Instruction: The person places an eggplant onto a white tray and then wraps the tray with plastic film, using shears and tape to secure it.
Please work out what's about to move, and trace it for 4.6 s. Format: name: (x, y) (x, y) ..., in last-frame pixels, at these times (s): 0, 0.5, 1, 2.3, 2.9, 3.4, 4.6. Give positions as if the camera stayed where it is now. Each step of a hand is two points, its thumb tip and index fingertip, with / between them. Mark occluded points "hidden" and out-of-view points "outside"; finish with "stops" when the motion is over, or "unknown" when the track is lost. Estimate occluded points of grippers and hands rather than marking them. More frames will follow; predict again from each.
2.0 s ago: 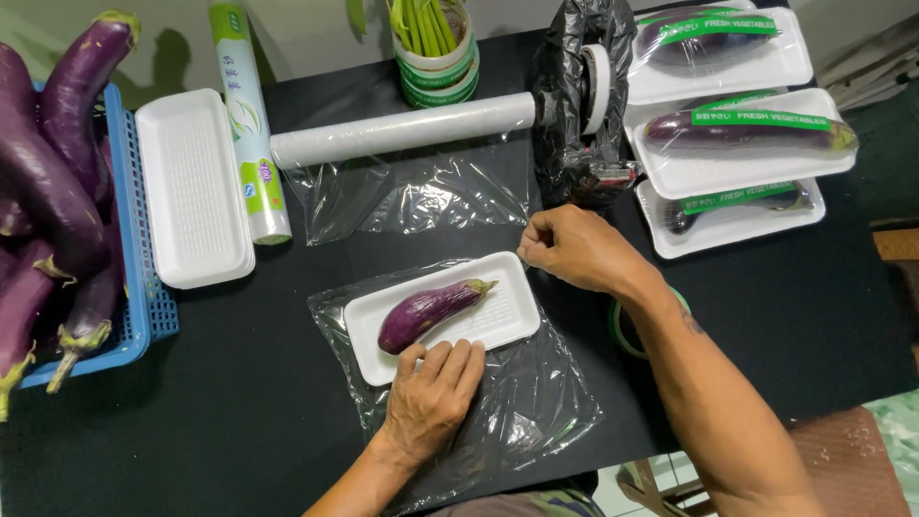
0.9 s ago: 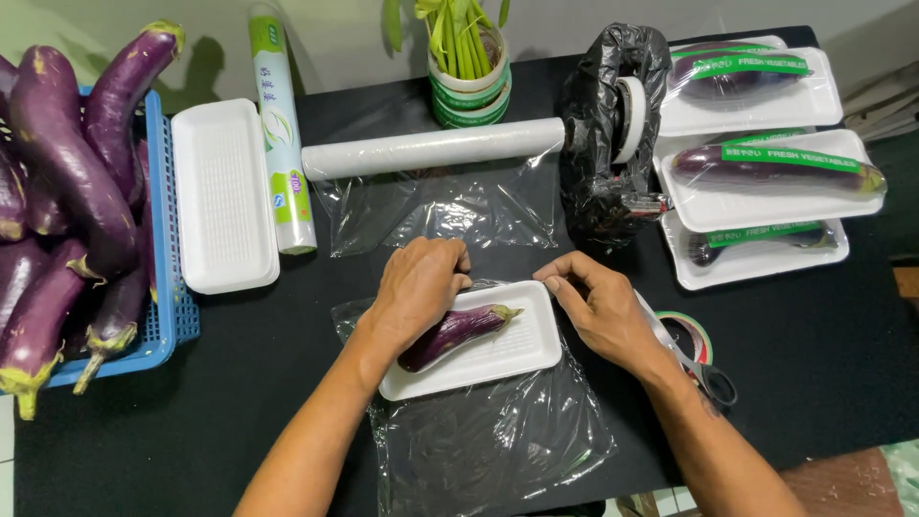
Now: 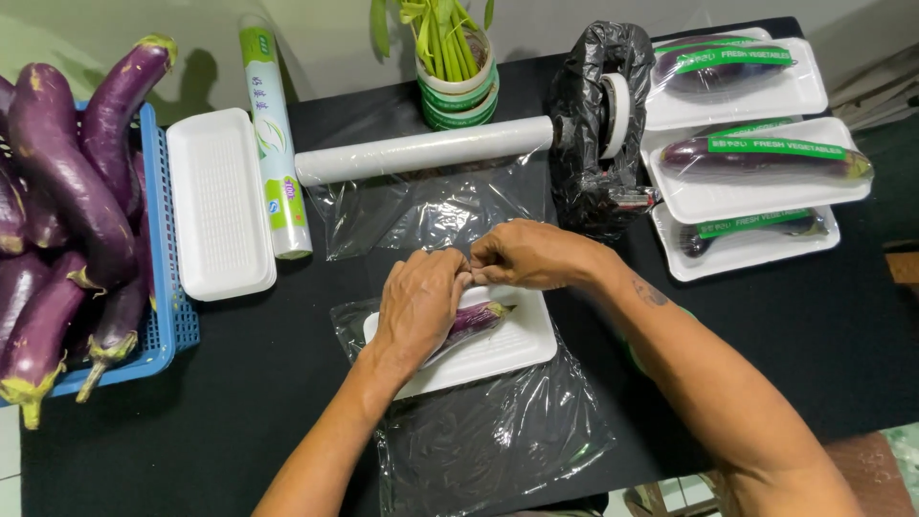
left hand: (467, 276)/(458, 282) (470, 286)/(462, 291) (470, 285)/(462, 291) (470, 289)/(461, 296) (479, 292)/(469, 289) (481, 289)/(482, 300) (493, 279)/(502, 279)
right hand: (483, 280)/(485, 286) (486, 280)/(504, 286) (485, 272)/(507, 283) (501, 265)/(505, 283) (482, 268)/(501, 278) (491, 261)/(494, 268) (527, 280)/(516, 267)

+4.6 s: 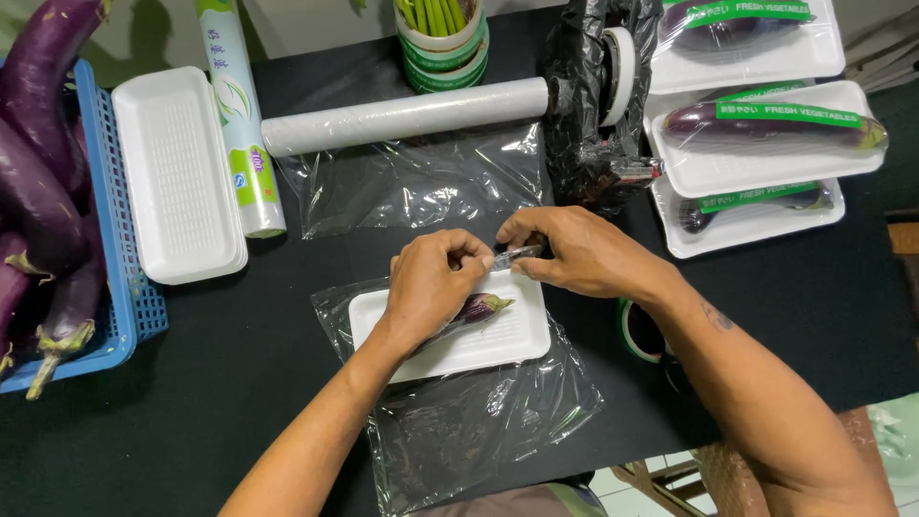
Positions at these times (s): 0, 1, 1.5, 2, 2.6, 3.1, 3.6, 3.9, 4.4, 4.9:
left hand: (482, 261)/(492, 260) (480, 245)/(482, 257) (474, 238)/(477, 245) (499, 233)/(503, 236) (493, 260)/(500, 231) (493, 261)/(503, 244) (502, 274)/(505, 245) (511, 270)/(518, 240) (508, 275)/(518, 236) (513, 282)/(527, 241)
right hand: (518, 263)/(507, 249) (516, 258)/(507, 242) (528, 244)/(521, 231) (534, 235)/(522, 223) (539, 241)/(533, 249) (580, 293)/(577, 285) (607, 337)/(615, 358) (597, 339)/(603, 332) (593, 332)/(588, 334) (564, 299)/(558, 295)

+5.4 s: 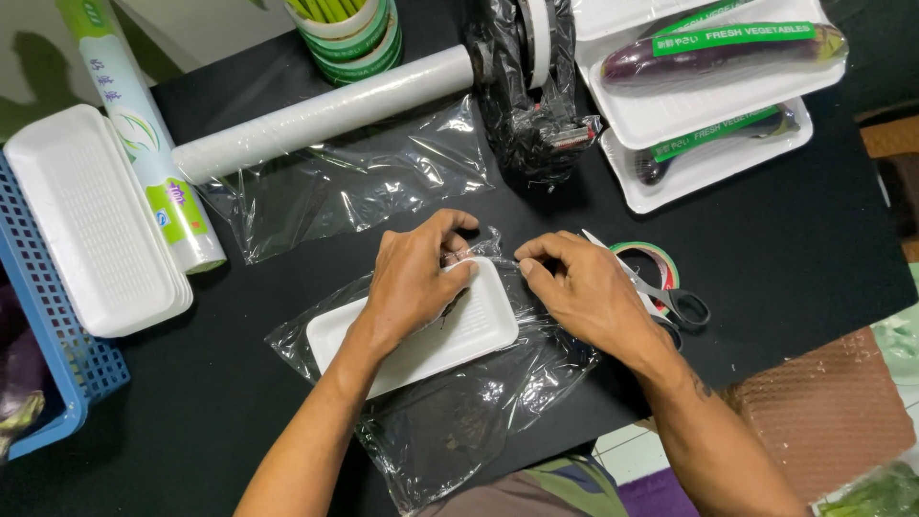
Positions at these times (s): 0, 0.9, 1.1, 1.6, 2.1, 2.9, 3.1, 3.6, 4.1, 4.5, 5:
left hand: (465, 269)/(473, 223) (465, 269)/(473, 223) (465, 269)/(473, 222) (460, 251)/(469, 220) (430, 231)/(436, 208) (433, 259)/(438, 252) (436, 262)/(440, 251) (448, 248)/(449, 244) (461, 231)/(463, 228) (454, 219)/(452, 223) (389, 478)/(387, 496)
right hand: (528, 263)/(520, 269) (516, 249)/(510, 252) (520, 239)/(512, 243) (499, 238)/(492, 225) (493, 239)/(487, 235) (473, 232)/(469, 231) (473, 223)/(476, 225) (493, 245)/(490, 245) (526, 287)/(526, 285) (558, 343)/(574, 321) (596, 373)/(601, 380)

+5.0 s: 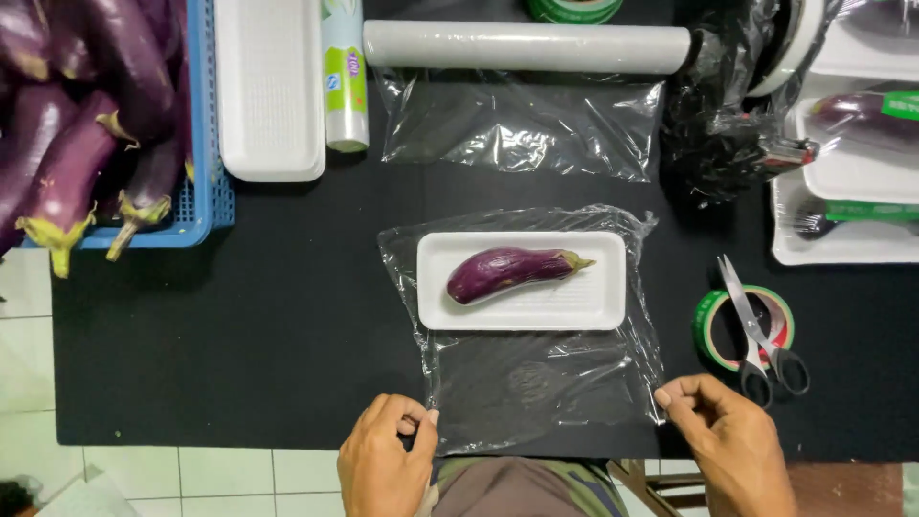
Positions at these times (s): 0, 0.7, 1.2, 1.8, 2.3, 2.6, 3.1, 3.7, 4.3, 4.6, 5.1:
cut sheet of clear plastic film: (528, 342) (513, 347) (503, 351) (518, 354) (523, 350) (524, 355) (516, 348) (521, 346) (522, 344) (523, 340) (532, 339)
left hand: (429, 414)/(423, 429) (395, 424)/(384, 405) (386, 449)/(369, 423) (548, 414)/(584, 403) (554, 424)/(584, 405) (432, 254)/(436, 217) (399, 281)/(396, 269) (390, 258)/(392, 259) (394, 250)/(387, 245) (632, 300)/(650, 276) (636, 310)/(643, 269)
right hand: (665, 397)/(664, 406) (655, 422)/(664, 441) (606, 334)/(615, 336) (612, 314)/(626, 320) (642, 290)/(646, 285) (619, 248)/(612, 218) (625, 251)/(613, 239) (640, 253)/(642, 248) (650, 245)/(646, 251) (645, 257)/(640, 246) (663, 252)/(668, 249)

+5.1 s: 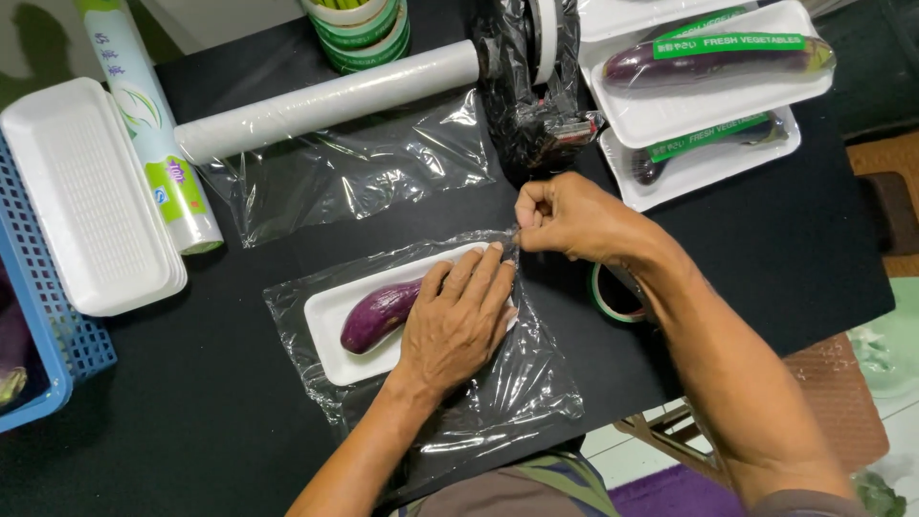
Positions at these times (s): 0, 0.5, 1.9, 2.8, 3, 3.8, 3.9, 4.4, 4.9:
left hand: (515, 305)/(509, 265) (514, 303)/(510, 262) (514, 233)/(519, 215) (502, 220)/(515, 195) (502, 219)/(515, 194) (507, 218)/(515, 193) (508, 217)/(515, 198) (286, 270)/(284, 235) (295, 293)/(296, 283)
right hand: (525, 242)/(530, 238) (585, 302)/(592, 292) (545, 326)/(546, 330) (523, 253)/(520, 234) (526, 254)/(519, 240) (560, 331)/(555, 339) (564, 338)/(563, 354) (518, 258)/(500, 233) (461, 233)/(454, 227)

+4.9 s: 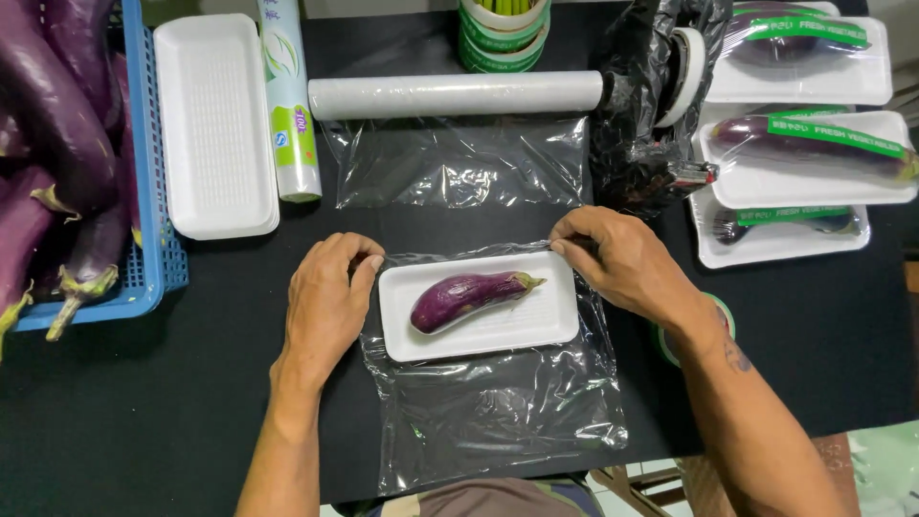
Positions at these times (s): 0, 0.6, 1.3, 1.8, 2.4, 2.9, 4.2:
left hand: (380, 265)/(382, 256) (390, 275)/(398, 268) (404, 265)/(415, 259) (413, 274)/(415, 279) (414, 302)/(411, 302) (431, 363)/(442, 302) (462, 365)/(452, 286)
right hand: (556, 247)/(549, 239) (553, 257)/(544, 248) (533, 255)/(522, 255) (541, 257)/(533, 265) (545, 293)/(530, 269) (518, 308)/(519, 287) (506, 307)/(499, 282)

